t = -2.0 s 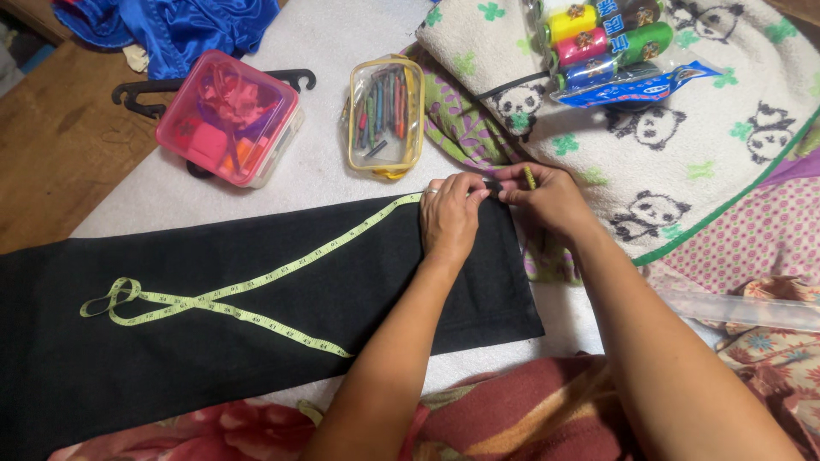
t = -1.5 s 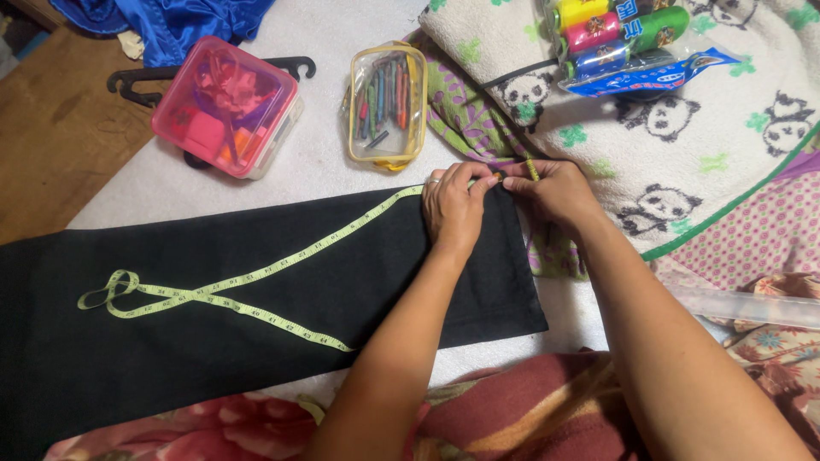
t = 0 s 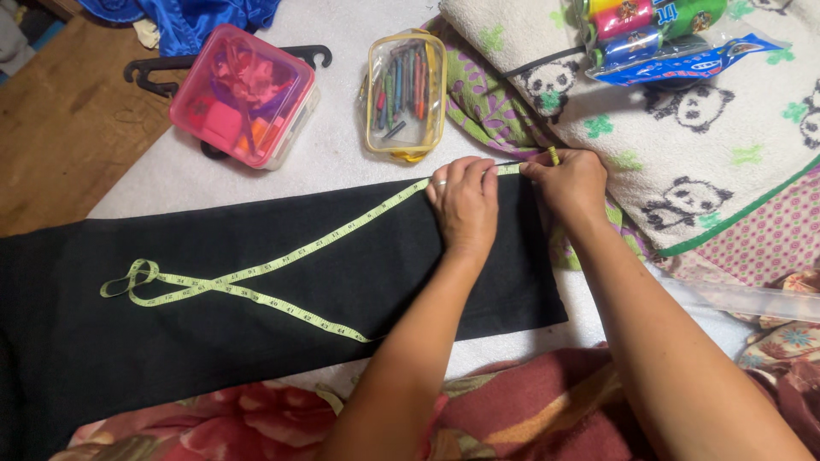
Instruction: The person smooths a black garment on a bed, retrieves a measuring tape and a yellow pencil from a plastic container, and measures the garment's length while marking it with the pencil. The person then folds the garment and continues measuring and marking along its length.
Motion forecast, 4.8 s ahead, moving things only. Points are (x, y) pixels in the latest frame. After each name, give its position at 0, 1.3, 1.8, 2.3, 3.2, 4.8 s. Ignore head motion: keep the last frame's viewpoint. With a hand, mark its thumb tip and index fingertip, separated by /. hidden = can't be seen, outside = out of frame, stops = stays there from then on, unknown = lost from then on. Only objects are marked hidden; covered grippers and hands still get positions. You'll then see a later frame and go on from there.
light green measuring tape: (282, 261) (267, 264) (242, 231) (210, 255) (225, 229) (251, 234)
left hand: (497, 170)/(492, 162) (483, 214)/(465, 174) (325, 212)/(321, 192) (286, 223)/(287, 209) (211, 245)/(172, 225) (329, 237)/(296, 209)
right hand: (524, 167)/(537, 166) (523, 169)/(534, 170) (525, 170)/(537, 170) (529, 170)/(540, 172) (532, 170)/(544, 173) (570, 171)/(573, 177)

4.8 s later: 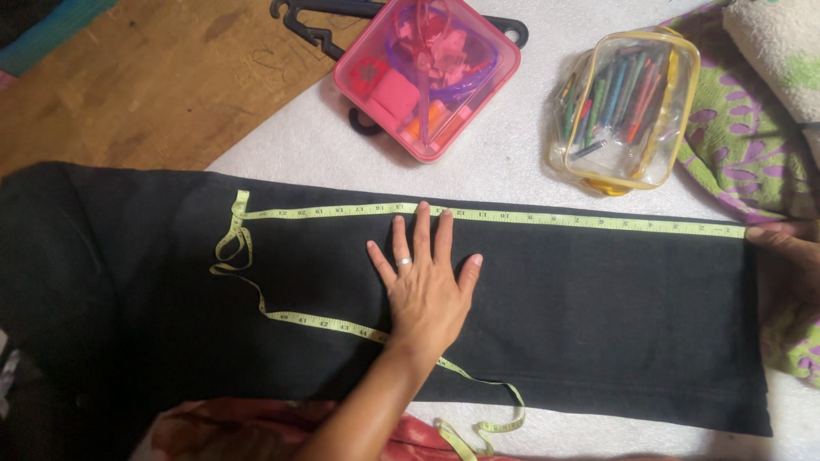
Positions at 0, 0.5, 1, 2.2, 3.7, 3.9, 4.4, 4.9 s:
light green measuring tape: (359, 210) (358, 208) (362, 206) (372, 201) stops
yellow pencil: hidden hidden hidden (777, 251) (518, 171) (499, 181) (491, 193) (486, 197)
left hand: (477, 258)/(442, 212) (479, 258)/(452, 208) (485, 257)/(456, 206) (494, 255)/(464, 203) stops
right hand: (751, 231)/(744, 235) (789, 247)/(766, 228) (811, 195)/(757, 201) (712, 281)/(745, 247) (508, 165)/(512, 150) (487, 185)/(495, 172) (483, 197)/(490, 194) (478, 203)/(485, 199)

